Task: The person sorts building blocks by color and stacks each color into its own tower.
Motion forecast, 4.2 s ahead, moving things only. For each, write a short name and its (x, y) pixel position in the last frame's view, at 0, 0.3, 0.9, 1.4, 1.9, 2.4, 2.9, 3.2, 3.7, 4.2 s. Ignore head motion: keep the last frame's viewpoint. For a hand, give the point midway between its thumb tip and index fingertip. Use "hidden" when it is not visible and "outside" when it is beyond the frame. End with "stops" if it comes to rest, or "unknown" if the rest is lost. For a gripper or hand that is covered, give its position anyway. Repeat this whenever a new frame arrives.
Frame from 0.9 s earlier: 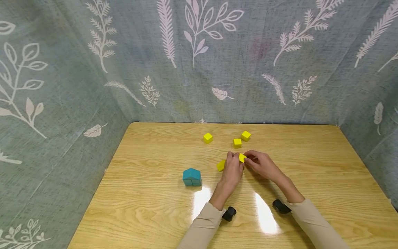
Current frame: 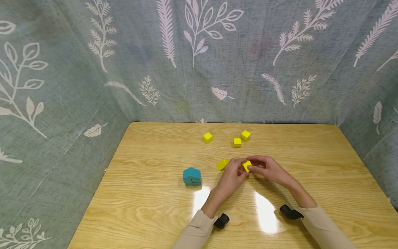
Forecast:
yellow cube: (247, 166) (244, 168) (242, 178) stops
left hand: (244, 168) (241, 170) (238, 179) stops
right hand: (243, 163) (242, 168) (239, 178) (239, 181) (238, 177) (241, 157) (237, 148) (235, 144) (232, 146) (235, 148)

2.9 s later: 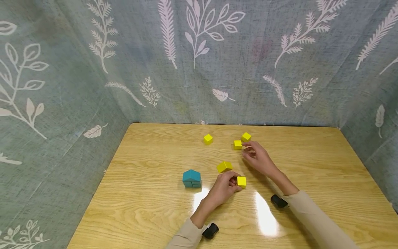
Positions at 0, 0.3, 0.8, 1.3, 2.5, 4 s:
yellow cube: (238, 145) (238, 145) (238, 148) (241, 150) (251, 173) (250, 182)
right hand: (238, 150) (236, 146) (233, 148) (235, 150) (246, 174) (244, 174)

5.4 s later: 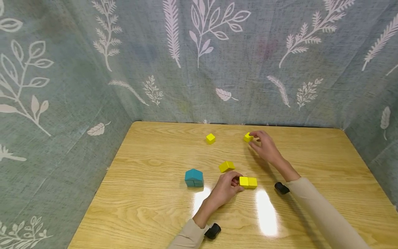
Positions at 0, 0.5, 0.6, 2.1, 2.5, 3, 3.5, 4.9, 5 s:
yellow cube: (248, 138) (248, 138) (248, 138) (251, 160) (250, 170) (248, 177) (246, 179) stops
right hand: (245, 139) (244, 138) (244, 137) (248, 161) (246, 170) (243, 177) (240, 179) stops

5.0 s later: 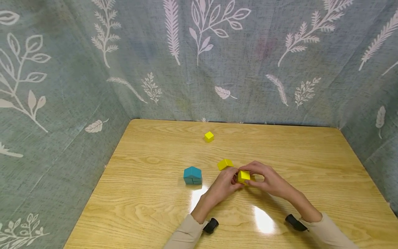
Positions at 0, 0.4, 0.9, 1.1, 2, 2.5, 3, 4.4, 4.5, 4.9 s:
yellow cube: (209, 137) (209, 137) (209, 137) (209, 137) (209, 137) (209, 137) (209, 137) (216, 140) (217, 140) (225, 143)
right hand: (238, 177) (241, 179) (241, 180) (240, 179) (233, 148) (224, 140) (216, 137) (210, 141) (212, 141) (220, 145)

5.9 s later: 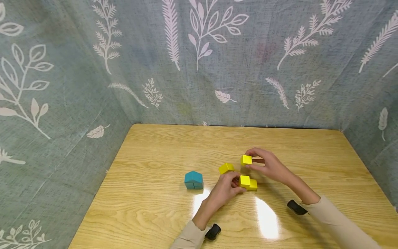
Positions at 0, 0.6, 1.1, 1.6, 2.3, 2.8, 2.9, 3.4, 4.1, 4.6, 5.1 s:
yellow cube: (246, 160) (256, 174) (255, 181) stops
yellow triangular block: (226, 168) (226, 168) (226, 168) (226, 168) (226, 168) (226, 168) (226, 168) (226, 168) (226, 168) (225, 168) (234, 164)
right hand: (242, 162) (251, 177) (249, 183) (249, 184) (249, 184) (249, 185) (249, 184) (244, 165) (226, 163) (222, 167) (231, 162)

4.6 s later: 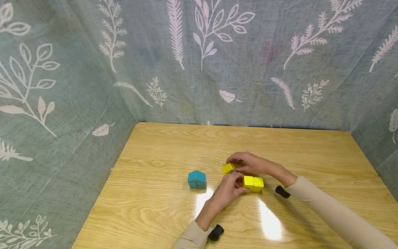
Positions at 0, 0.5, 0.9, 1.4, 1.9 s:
yellow triangular block: (229, 168) (238, 164) (247, 166) (253, 172) (253, 180)
right hand: (226, 167) (235, 163) (245, 165) (252, 173) (252, 180)

